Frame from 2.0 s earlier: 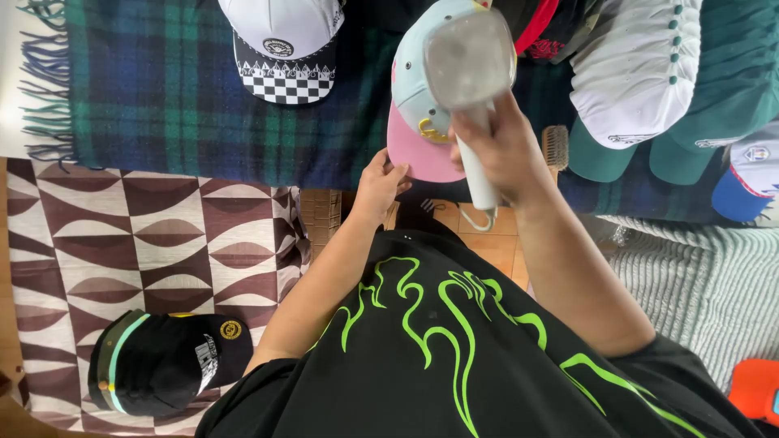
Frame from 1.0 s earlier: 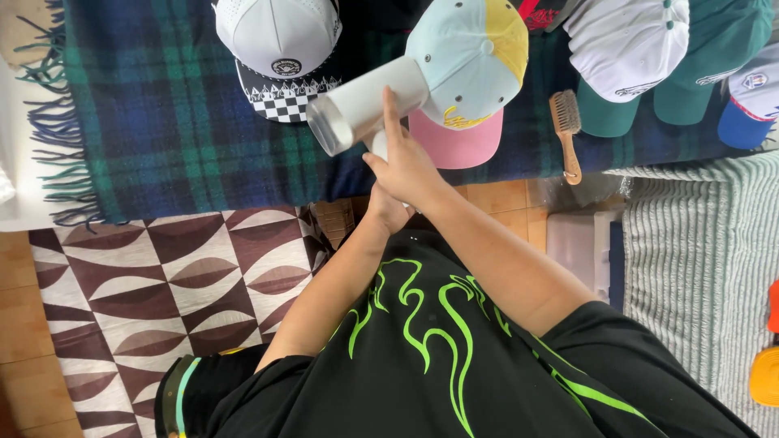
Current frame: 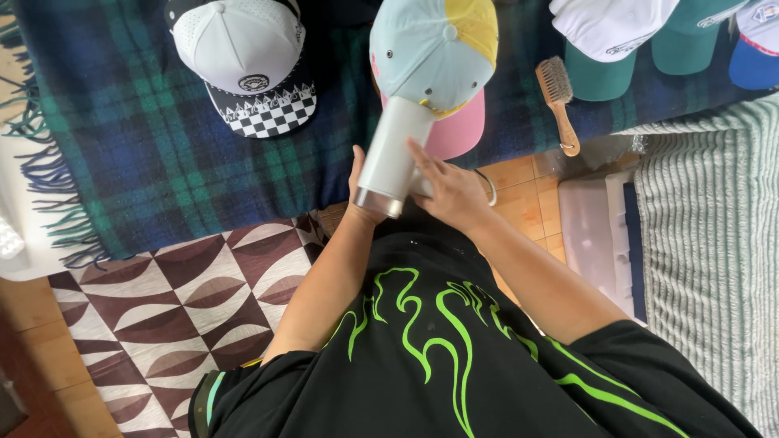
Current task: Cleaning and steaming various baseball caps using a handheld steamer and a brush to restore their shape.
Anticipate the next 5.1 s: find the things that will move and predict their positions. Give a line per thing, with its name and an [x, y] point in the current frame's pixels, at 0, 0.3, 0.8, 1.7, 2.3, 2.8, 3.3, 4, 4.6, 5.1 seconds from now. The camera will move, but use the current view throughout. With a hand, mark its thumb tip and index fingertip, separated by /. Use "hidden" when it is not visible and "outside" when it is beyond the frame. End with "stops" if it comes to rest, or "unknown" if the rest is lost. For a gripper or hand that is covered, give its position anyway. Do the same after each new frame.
white handheld steamer: [396, 156] [381, 148] [418, 164] [503, 123] [559, 62] outside outside [458, 71] outside outside
left hand: [354, 145]/[402, 140] [356, 145]/[398, 138] [377, 130]/[395, 119] [412, 144]/[407, 141] [413, 143]/[407, 143] [419, 140]/[406, 136] [415, 142]/[408, 139] stops
right hand: [412, 199]/[408, 140] [405, 189]/[394, 129] [449, 198]/[436, 144] [530, 136]/[524, 84] [563, 101]/[557, 82] [550, 21]/outside [535, 30]/[540, 12] [492, 115]/[460, 29] outside [582, 9]/[564, 2]

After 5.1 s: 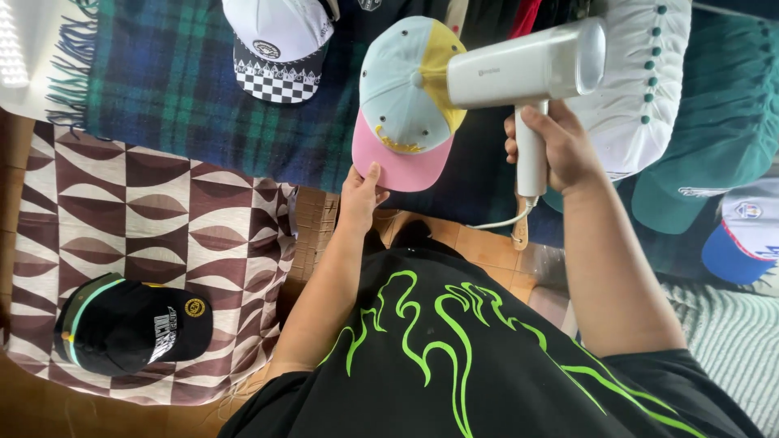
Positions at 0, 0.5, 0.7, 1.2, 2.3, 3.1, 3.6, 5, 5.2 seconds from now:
white handheld steamer: [526, 75] [524, 122] [501, 169] [500, 164] [404, 183] [304, 111] [365, 179] [534, 146] [523, 108]
left hand: [372, 162]/[371, 160] [373, 163]/[370, 167] [375, 162]/[370, 164] [378, 163]/[375, 168] [354, 141]/[384, 163] [329, 136]/[379, 158] [338, 145]/[380, 165] [362, 149]/[374, 167] [365, 147]/[377, 165]
right hand: [522, 107]/[519, 98] [522, 143]/[512, 151] [499, 190]/[492, 186] [481, 182]/[490, 174] [378, 204]/[398, 220] [315, 155]/[352, 116] [358, 204]/[377, 210] [511, 182]/[516, 166] [497, 158]/[543, 122]

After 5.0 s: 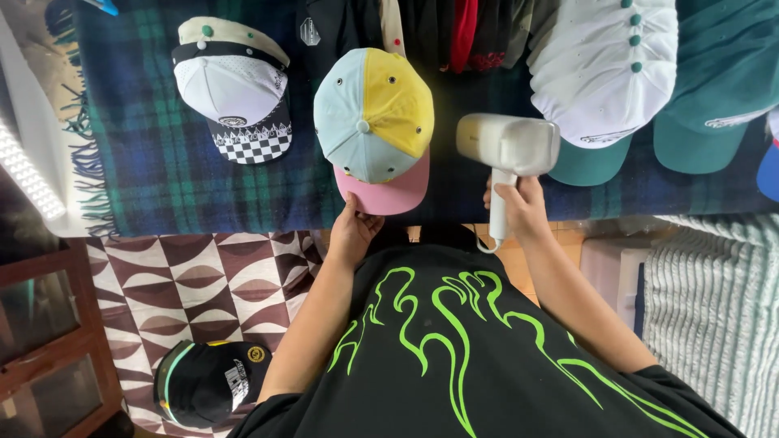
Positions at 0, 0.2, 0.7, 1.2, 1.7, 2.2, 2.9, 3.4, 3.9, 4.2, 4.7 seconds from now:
white handheld steamer: [506, 148] [483, 115] [470, 111] [405, 158] stops
light blue and yellow cap with pink brim: [375, 129] [374, 132] [379, 132] [374, 132] [348, 118] [341, 221] [373, 210] [456, 213] [499, 171] [448, 152] [368, 35]
left hand: [346, 190]/[365, 199] [346, 190]/[365, 201] [348, 193]/[356, 201] [304, 143]/[309, 128] [257, 130]/[258, 100] [256, 266]/[279, 173] [305, 179]/[339, 162] [375, 134]/[413, 130] [446, 203]/[467, 166] [394, 180]/[407, 159] [351, 144]/[373, 122]
right hand: [497, 184]/[500, 164] [475, 166]/[513, 116] [461, 164]/[473, 117] [433, 141]/[443, 114] [420, 151]/[433, 77] [441, 206]/[427, 196] [456, 224]/[438, 216] [538, 214]/[510, 198] [601, 76]/[560, 68] [597, 75]/[530, 70] [440, 61]/[438, 63]

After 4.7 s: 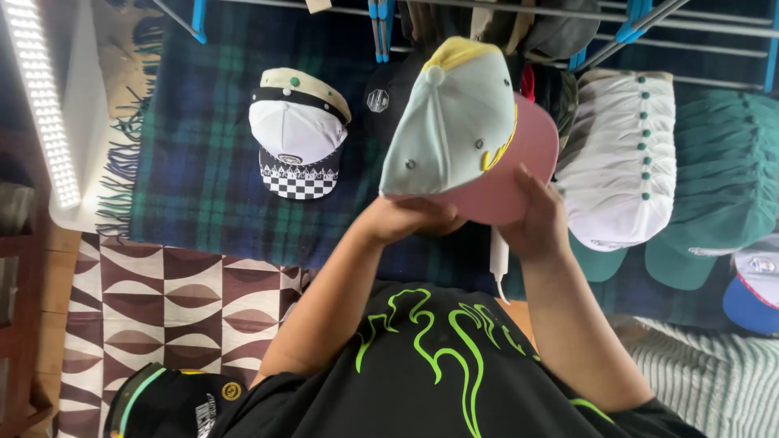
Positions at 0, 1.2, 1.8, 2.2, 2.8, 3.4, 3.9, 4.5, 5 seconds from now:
light blue and yellow cap with pink brim: [469, 131] [357, 158] [432, 157] [451, 163] [511, 219] [492, 227] [424, 197] [380, 65] [373, 84]
left hand: [434, 212]/[455, 198] [298, 55]/[297, 13] [382, 161]/[387, 139] [384, 165]/[388, 135] [447, 218]/[450, 187] [418, 241]/[437, 207] [363, 216]/[377, 183] [344, 133]/[344, 124] [342, 118]/[333, 110]
right hand: [522, 165]/[517, 164] [375, 172]/[406, 192] [515, 155]/[472, 141] [530, 191]/[485, 169] [543, 260]/[533, 239] [594, 256]/[570, 221] [501, 229]/[488, 183] [401, 71]/[402, 30] [403, 80]/[412, 63]

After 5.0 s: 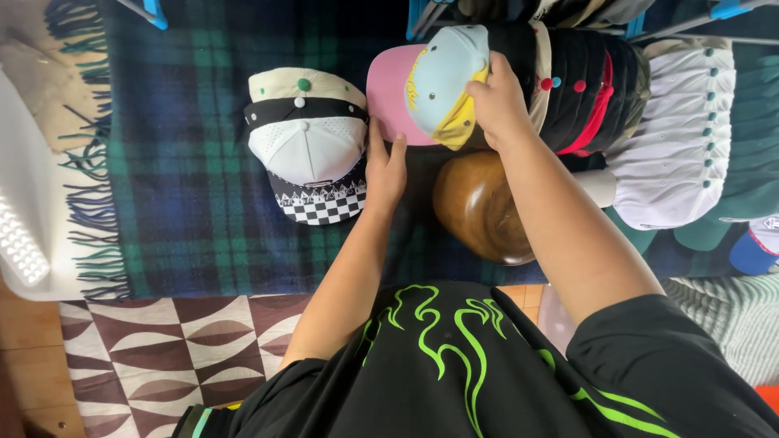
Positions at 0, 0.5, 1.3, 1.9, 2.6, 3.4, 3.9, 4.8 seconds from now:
light blue and yellow cap with pink brim: [432, 88] [444, 86] [432, 117] stops
white cap with checkered brim: [310, 165] [310, 165] [310, 165] [331, 153] [546, 209] [731, 320] [742, 331] [712, 321]
left hand: [399, 135]/[372, 118] [426, 129]/[416, 93] [386, 179]/[400, 163] [311, 212]/[290, 202] [537, 287]/[518, 276] [660, 348]/[721, 365] [740, 341]/[742, 356] [649, 344]/[670, 349]
right hand: [472, 83]/[478, 56] [474, 116]/[496, 64] [428, 165]/[414, 133] [364, 188]/[378, 172] [580, 243]/[571, 230] [737, 335]/[741, 349] outside/[689, 260] [738, 316]/[749, 343]

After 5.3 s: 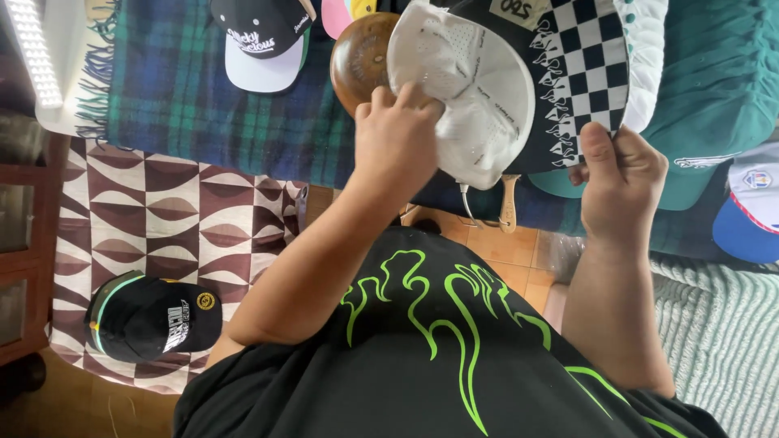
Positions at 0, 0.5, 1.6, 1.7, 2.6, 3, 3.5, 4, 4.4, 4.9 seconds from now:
white cap with checkered brim: [505, 88] [508, 72] [420, 105] [411, 112] [383, 61] [382, 74] [379, 73] [373, 66] [369, 60] [372, 74]
left hand: [412, 132]/[435, 114] [421, 93]/[436, 87] [358, 147]/[359, 133] [355, 143]/[352, 139] [344, 114]/[329, 77] [339, 130]/[328, 86] [323, 100]/[324, 79] [327, 12]/[354, 4] [326, 23]/[347, 6] [353, 5]/[378, 2]
right hand: [591, 125]/[587, 161] [620, 107]/[633, 162] [510, 182]/[495, 167] [489, 174]/[479, 158] [431, 151]/[439, 116] [423, 171]/[437, 137] [429, 160]/[445, 136] [412, 32]/[418, 22] [413, 38]/[419, 23] [395, 34]/[409, 15]

